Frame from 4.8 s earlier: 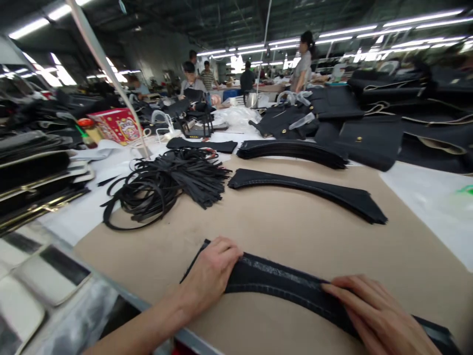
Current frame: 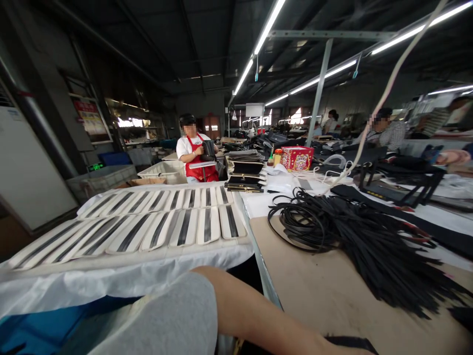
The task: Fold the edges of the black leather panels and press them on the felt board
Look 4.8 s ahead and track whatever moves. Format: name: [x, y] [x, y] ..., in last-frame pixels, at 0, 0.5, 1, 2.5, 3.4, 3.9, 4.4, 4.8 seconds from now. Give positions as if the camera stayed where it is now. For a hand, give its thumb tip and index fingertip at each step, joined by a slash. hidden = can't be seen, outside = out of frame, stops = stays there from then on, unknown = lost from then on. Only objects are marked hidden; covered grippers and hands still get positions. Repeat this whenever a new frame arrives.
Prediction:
curved black leather panel: [351, 344] outside outside outside hidden hidden hidden hidden

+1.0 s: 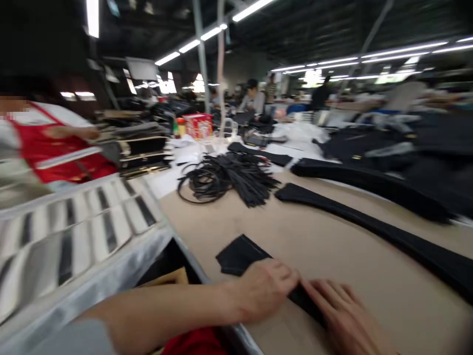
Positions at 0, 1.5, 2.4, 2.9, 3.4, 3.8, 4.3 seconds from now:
curved black leather panel: [302, 296] [309, 312] [340, 343] outside outside outside outside
left hand: [296, 305]/[305, 289] [318, 310]/[351, 314] [360, 344]/[397, 353] outside outside outside outside
right hand: [337, 309]/[307, 286] [374, 349]/[355, 325] outside outside outside outside unknown

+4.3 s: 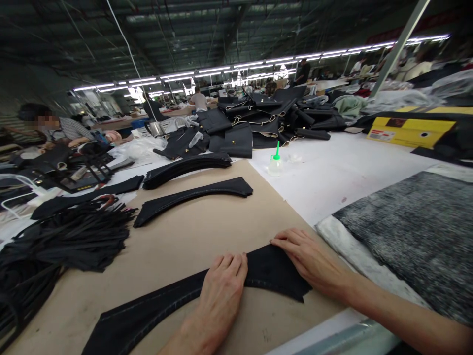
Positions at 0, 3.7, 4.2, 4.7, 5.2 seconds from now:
curved black leather panel: [250, 269] [198, 191] [197, 189] [223, 188] [223, 188]
left hand: [234, 273]/[246, 255] [148, 194]/[147, 194] unknown
right hand: [290, 250]/[269, 245] [236, 172]/[233, 176] [249, 192]/[244, 190] outside outside

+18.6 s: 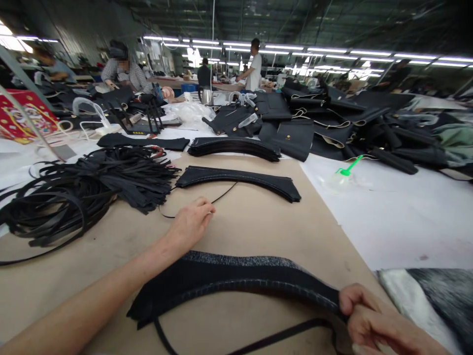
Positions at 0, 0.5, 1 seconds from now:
thin black strip: [209, 204] [195, 214] [195, 214]
left hand: [211, 215]/[217, 216] [221, 299]/[232, 285] [245, 315]/[251, 311]

